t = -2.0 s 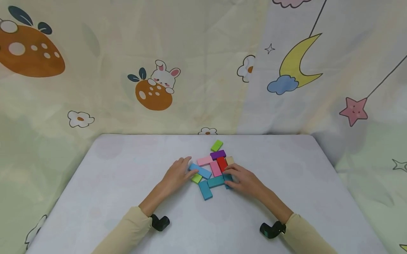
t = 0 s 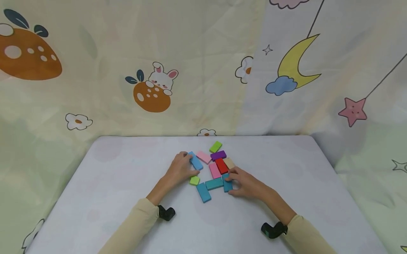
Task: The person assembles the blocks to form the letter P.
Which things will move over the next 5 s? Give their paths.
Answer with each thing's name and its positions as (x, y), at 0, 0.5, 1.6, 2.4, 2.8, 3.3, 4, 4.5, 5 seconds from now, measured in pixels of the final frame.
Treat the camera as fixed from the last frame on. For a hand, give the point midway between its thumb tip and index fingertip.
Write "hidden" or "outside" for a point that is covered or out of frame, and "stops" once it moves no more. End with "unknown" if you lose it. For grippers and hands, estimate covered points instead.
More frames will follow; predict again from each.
long light blue block: (195, 161) (153, 187) (122, 203) stops
teal-blue block: (227, 183) (227, 183) (160, 173) (128, 179) (128, 181) (129, 180) stops
left hand: (196, 164) (152, 189) (119, 207) (120, 205) (121, 205) (123, 201) (128, 196) stops
right hand: (228, 189) (228, 190) (161, 178) (128, 184) (128, 185) (130, 184) (182, 172) (207, 198) (207, 201)

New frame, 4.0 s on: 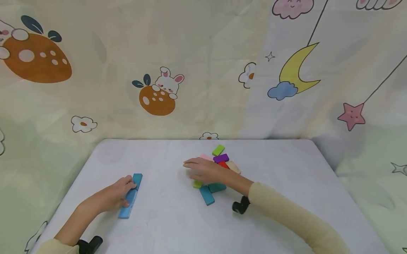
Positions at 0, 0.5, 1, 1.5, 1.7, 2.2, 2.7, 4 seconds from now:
teal-blue block: (207, 195) (207, 196) (207, 197) (182, 184) (162, 178) (140, 165) stops
left hand: (133, 197) (132, 197) (133, 197) (133, 198) (133, 198) (133, 197) (132, 197) (136, 187)
right hand: (186, 173) (211, 199) (211, 203) (184, 189) (164, 182) (141, 168) (139, 170) (146, 167)

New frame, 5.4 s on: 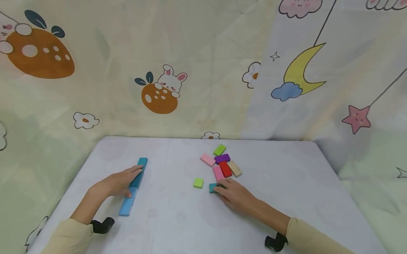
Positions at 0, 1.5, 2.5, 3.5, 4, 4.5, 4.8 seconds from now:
teal-green block: (215, 188) (144, 153) (142, 154) (145, 151) stops
natural wood block: (235, 169) (235, 169) (235, 169) (235, 169) (234, 170) (233, 166) (220, 162)
right hand: (217, 196) (143, 153) (143, 156) (198, 161) (239, 179) (238, 172) (223, 167)

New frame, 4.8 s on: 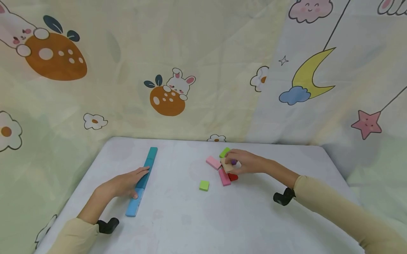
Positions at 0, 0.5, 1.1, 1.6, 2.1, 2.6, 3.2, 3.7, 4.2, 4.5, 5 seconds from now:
natural wood block: (227, 165) (168, 146) (153, 143) stops
red block: (233, 176) (233, 176) (233, 176) (233, 176) (233, 176) (233, 176) (233, 176) (232, 170) (235, 170) (223, 158) (170, 148)
right hand: (229, 169) (168, 150) (153, 143) (154, 144) (154, 145) (181, 201) (227, 187) (238, 177) (237, 177) (225, 163) (173, 151)

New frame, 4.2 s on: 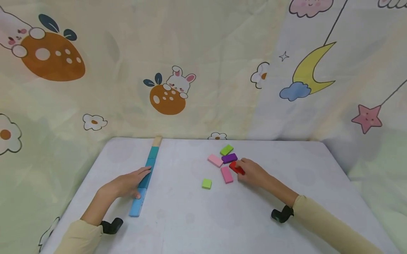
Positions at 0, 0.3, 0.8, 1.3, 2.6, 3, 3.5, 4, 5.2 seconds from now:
red block: (237, 168) (224, 156) (171, 147) (167, 141) stops
purple block: (229, 158) (229, 158) (229, 158) (229, 158) hidden (230, 163) (232, 163) (235, 165) (178, 150)
right hand: (238, 174) (226, 161) (174, 150) (169, 144) (214, 156) (233, 167) (234, 167) (234, 167) (176, 153)

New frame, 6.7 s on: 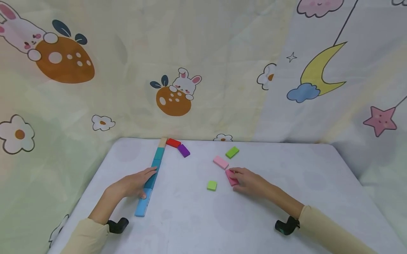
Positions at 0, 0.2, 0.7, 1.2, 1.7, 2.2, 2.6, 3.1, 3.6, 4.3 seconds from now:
bright pink block: (231, 178) (233, 180) (200, 174) (188, 164) stops
lime green rectangular block: (232, 152) (232, 152) (232, 152) (232, 152) (232, 152) (231, 154) (237, 157) (233, 158) (194, 178) (186, 177)
right hand: (233, 184) (236, 187) (202, 178) (187, 168) (189, 165) (231, 157) (236, 158) (233, 162) (194, 185) (191, 178)

